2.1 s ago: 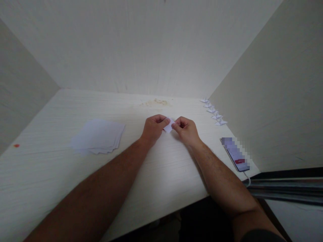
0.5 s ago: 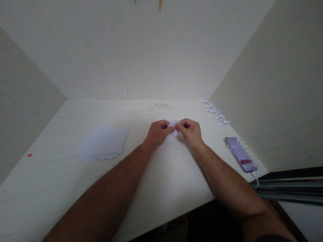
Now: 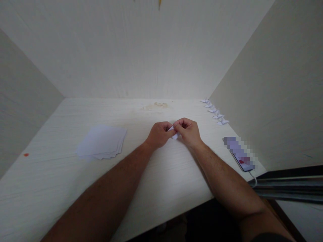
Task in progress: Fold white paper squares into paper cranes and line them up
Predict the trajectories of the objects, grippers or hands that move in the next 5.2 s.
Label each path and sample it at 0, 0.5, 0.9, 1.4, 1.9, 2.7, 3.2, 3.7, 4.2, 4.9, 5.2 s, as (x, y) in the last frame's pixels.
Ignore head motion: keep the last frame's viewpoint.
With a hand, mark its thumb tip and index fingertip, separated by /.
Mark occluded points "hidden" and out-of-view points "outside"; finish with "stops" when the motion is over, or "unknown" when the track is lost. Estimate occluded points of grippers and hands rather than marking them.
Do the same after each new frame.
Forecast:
small folded white paper: (174, 132) (169, 125) (171, 127) (173, 132) (174, 129) (171, 125) stops
left hand: (178, 130)/(172, 134) (173, 125)/(170, 128) (175, 129)/(170, 132) (176, 132)/(172, 134) (176, 130)/(172, 133) (172, 124)/(168, 129) (171, 124)/(171, 122) (173, 125)/(169, 124) stops
right hand: (174, 124)/(175, 126) (175, 123)/(177, 125) (175, 125)/(177, 127) (173, 126)/(175, 128) (176, 124)/(177, 125) (170, 128)/(177, 132) (174, 125)/(174, 118) (177, 123)/(174, 121) stops

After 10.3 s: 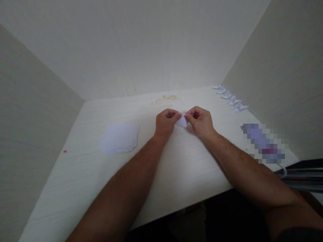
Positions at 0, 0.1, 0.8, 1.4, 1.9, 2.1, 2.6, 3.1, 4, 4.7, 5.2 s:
small folded white paper: (182, 120) (183, 119) (183, 119) (183, 115) (183, 115) (182, 114) (183, 115) (185, 116) (187, 123) (183, 109) (180, 111)
left hand: (183, 114)/(179, 115) (183, 114)/(179, 115) (184, 117)/(182, 120) (185, 117)/(184, 119) (187, 119)/(184, 123) (188, 122)/(186, 123) (188, 119)/(186, 124) (186, 115)/(184, 124) (187, 122)/(184, 126) (183, 115)/(180, 120) (183, 115)/(179, 118)

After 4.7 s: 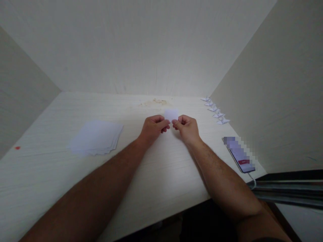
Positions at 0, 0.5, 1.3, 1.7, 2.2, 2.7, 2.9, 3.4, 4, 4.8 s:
small folded white paper: (171, 116) (167, 118) (167, 121) (167, 121) (169, 124) (170, 124) (169, 122) (170, 123) stops
right hand: (172, 120)/(176, 125) (170, 122)/(174, 126) (173, 119)/(174, 122) (174, 119)/(173, 123) (176, 118)/(174, 123) (175, 119)/(175, 123) (173, 120)/(175, 119) (172, 120)/(175, 123) (171, 122)/(172, 122) (171, 122)/(172, 121)

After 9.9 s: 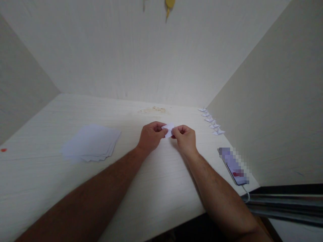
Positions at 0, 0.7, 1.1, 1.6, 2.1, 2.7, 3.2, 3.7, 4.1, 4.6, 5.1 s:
left hand: (169, 130)/(167, 128) (168, 129)/(167, 125) (169, 128)/(166, 131) (169, 128)/(166, 132) (168, 128)/(167, 132) (164, 131)/(165, 133) stops

